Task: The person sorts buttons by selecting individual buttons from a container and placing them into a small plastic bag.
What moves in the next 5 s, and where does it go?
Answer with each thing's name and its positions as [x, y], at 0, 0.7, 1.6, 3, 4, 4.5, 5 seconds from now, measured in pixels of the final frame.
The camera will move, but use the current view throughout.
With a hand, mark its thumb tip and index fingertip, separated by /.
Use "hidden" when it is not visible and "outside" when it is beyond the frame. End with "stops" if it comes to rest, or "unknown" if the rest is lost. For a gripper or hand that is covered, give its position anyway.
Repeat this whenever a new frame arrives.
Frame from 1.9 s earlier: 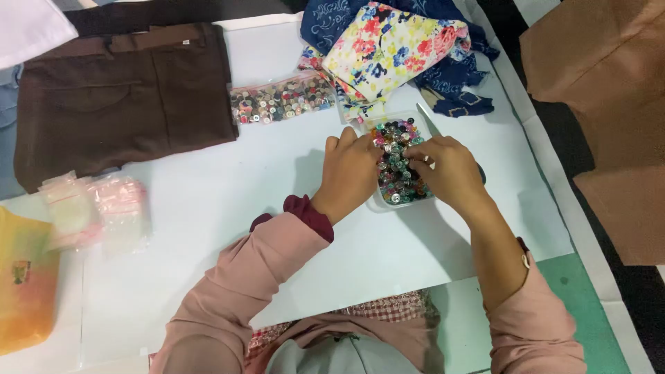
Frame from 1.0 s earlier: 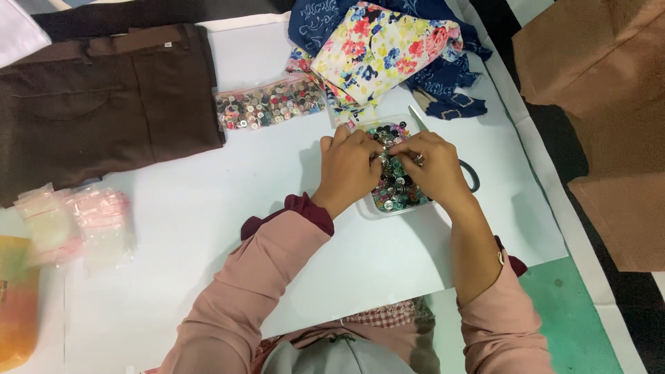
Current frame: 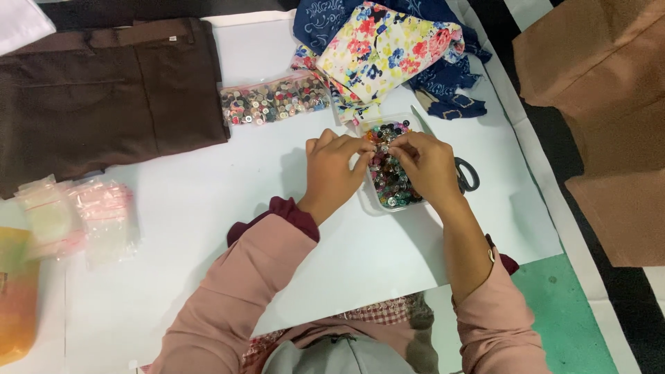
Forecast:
round dark metallic button: [372, 153] [269, 185] [269, 186] [269, 186] [269, 186] [269, 186] hidden
small silver button: [390, 149] [276, 181] [276, 180] [276, 180] [276, 180] [276, 180] hidden
left hand: [371, 154]/[370, 151] [264, 186]/[268, 182] [383, 156]/[386, 146] [263, 196]/[263, 190] [382, 157]/[385, 150] [393, 144]/[394, 142] [277, 157]/[276, 156]
right hand: [393, 150]/[392, 146] [284, 182]/[281, 182] [394, 142]/[397, 134] [298, 187]/[291, 187] [410, 148]/[407, 138] [409, 145]/[403, 142] [347, 150]/[340, 150]

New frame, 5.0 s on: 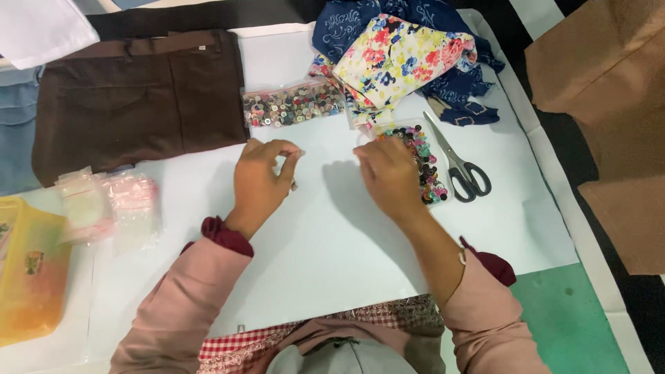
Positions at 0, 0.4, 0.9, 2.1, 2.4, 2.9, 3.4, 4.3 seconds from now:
small shiny button: [302, 153] [286, 198] hidden hidden hidden hidden hidden hidden
small shiny button: [356, 152] [300, 197] hidden hidden hidden hidden hidden hidden
small shiny button: hidden hidden hidden hidden hidden [388, 145] [287, 196] hidden
small shiny button: hidden hidden hidden hidden hidden [410, 137] [308, 193] hidden
left hand: [295, 157]/[295, 155] [283, 202]/[281, 200] [316, 185]/[313, 175] [386, 152]/[388, 151] [384, 148]/[383, 152] [383, 151]/[380, 148] [285, 197]/[279, 198] [197, 219]/[191, 215]
right hand: [362, 151]/[355, 152] [311, 197]/[302, 197] [393, 138]/[387, 135] [408, 149]/[408, 147] [413, 145]/[413, 144] [413, 140]/[414, 139] [316, 193]/[313, 192] [306, 193]/[299, 190]

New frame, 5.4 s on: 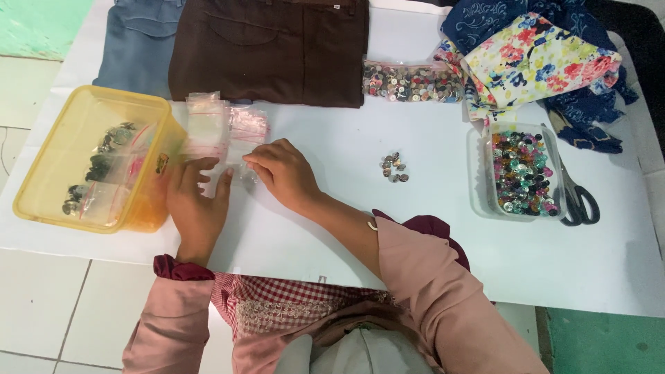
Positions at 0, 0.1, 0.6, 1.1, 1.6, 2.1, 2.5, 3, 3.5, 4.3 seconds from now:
small clear zip bag: [245, 175] [243, 170] [304, 167] [378, 135] [380, 146] [385, 152] [385, 149] [375, 143] [374, 141] [375, 136]
left hand: [227, 170]/[215, 163] [215, 161]/[215, 175] [304, 159]/[304, 157] [372, 140]/[367, 139] [372, 147]/[374, 149] [395, 169]/[392, 135] [387, 160]/[386, 130] [383, 155]/[378, 127] [382, 156]/[381, 122] [387, 151]/[376, 117]
right hand: [250, 164]/[248, 162] [257, 157]/[249, 154] [322, 184]/[315, 180] [395, 131]/[393, 126] [385, 146]/[380, 142] [387, 148]/[386, 143] [389, 145]/[383, 139] [398, 148]/[393, 147] [391, 147]/[387, 148] [395, 127]/[395, 120]

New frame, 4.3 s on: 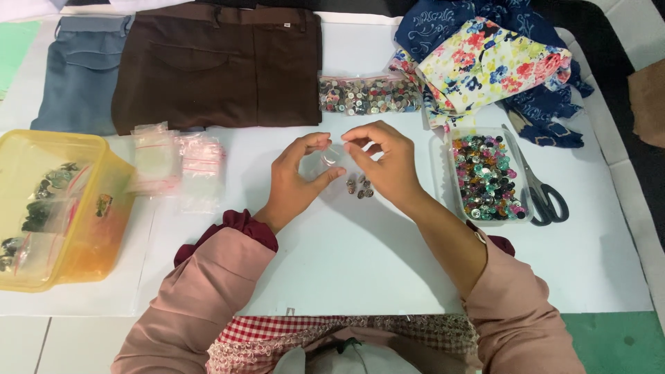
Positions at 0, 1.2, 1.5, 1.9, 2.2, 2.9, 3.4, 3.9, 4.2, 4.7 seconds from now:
small clear zip bag: [328, 156] [329, 159] [330, 158] [327, 157] [328, 160] [330, 163] [328, 156] [332, 161] [334, 165] [292, 184]
left hand: [343, 170]/[326, 136] [342, 171]/[328, 141] [341, 170]/[327, 140] [339, 169]/[326, 142] [341, 171]/[328, 146] [342, 173]/[330, 148] [339, 169]/[322, 139] [340, 171]/[331, 137] [328, 163]/[324, 128] [275, 173]/[277, 167]
right hand: [348, 145]/[345, 138] [345, 144]/[345, 134] [341, 153]/[337, 149] [369, 192]/[362, 181] [371, 196]/[368, 188] [356, 154]/[357, 148] [357, 189]/[354, 185] [347, 153]/[333, 153] [342, 163]/[339, 157] [289, 198]/[291, 180]

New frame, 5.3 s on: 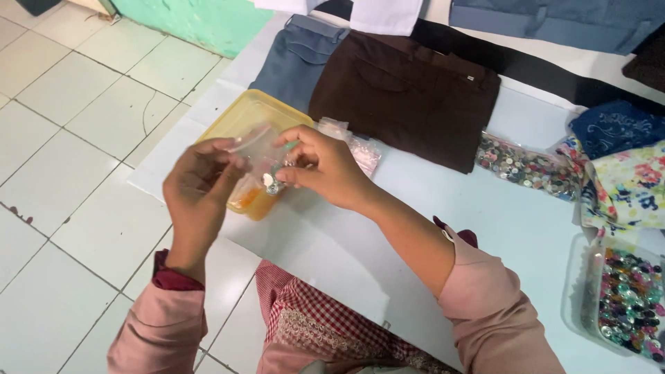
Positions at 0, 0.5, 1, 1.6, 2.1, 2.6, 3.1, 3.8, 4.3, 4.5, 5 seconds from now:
small clear zip bag: [262, 158] [236, 164] [243, 156] hidden hidden hidden hidden hidden hidden hidden hidden
round dark brown button: hidden hidden hidden hidden hidden hidden hidden hidden [618, 257] [545, 233] [490, 222]
round dark brown button: hidden hidden hidden hidden hidden hidden hidden hidden [634, 267] [560, 241] [492, 224]
left hand: [246, 162]/[232, 143] [217, 148]/[217, 153] [212, 166]/[217, 168] [444, 165]/[455, 167] [595, 282]/[606, 278] [617, 290]/[628, 284] [612, 289]/[617, 280] [626, 282]/[640, 278] [600, 256]/[616, 254] [534, 230]/[548, 230] [483, 218]/[493, 218]
right hand: [278, 178]/[277, 142] [244, 147]/[231, 146] [268, 163]/[270, 169] [493, 210]/[484, 199] outside/[664, 290] [643, 302]/[641, 290] [636, 301]/[642, 294] [645, 291]/[651, 283] [634, 272]/[636, 265] [560, 248]/[560, 242] [494, 226]/[493, 223]

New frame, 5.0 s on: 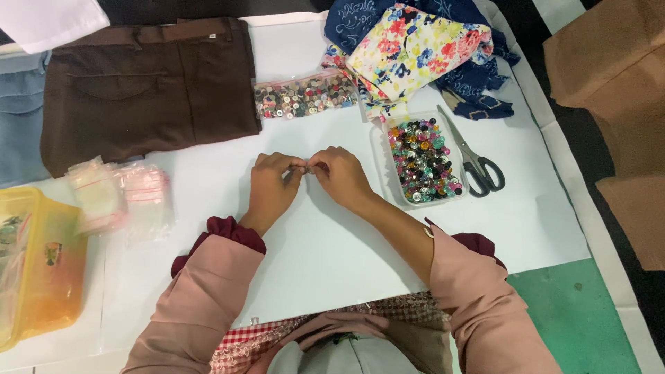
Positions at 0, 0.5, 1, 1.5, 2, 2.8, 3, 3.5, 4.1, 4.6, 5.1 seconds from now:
round shiny brown button: hidden hidden hidden hidden hidden [416, 150] [383, 152] [305, 181] stops
round dark brown button: hidden hidden hidden hidden hidden [428, 137] [424, 139] [333, 172] [314, 177] stops
left hand: [301, 168]/[306, 165] [351, 167]/[356, 161] [404, 155]/[407, 151] [408, 157]/[413, 144] [417, 160]/[418, 148] [414, 154]/[417, 149] [380, 154]/[384, 150] [306, 184]/[303, 174] [326, 189]/[321, 152] [399, 171]/[403, 170] [406, 172]/[409, 166]
right hand: [317, 168]/[313, 166] [431, 157]/[422, 151] [427, 162]/[426, 151] [428, 159]/[427, 151] [431, 145]/[431, 143] [433, 141]/[431, 137] [428, 142]/[425, 137] [339, 171]/[335, 169] [336, 165]/[331, 161] [446, 161]/[440, 152] [432, 161]/[428, 154]

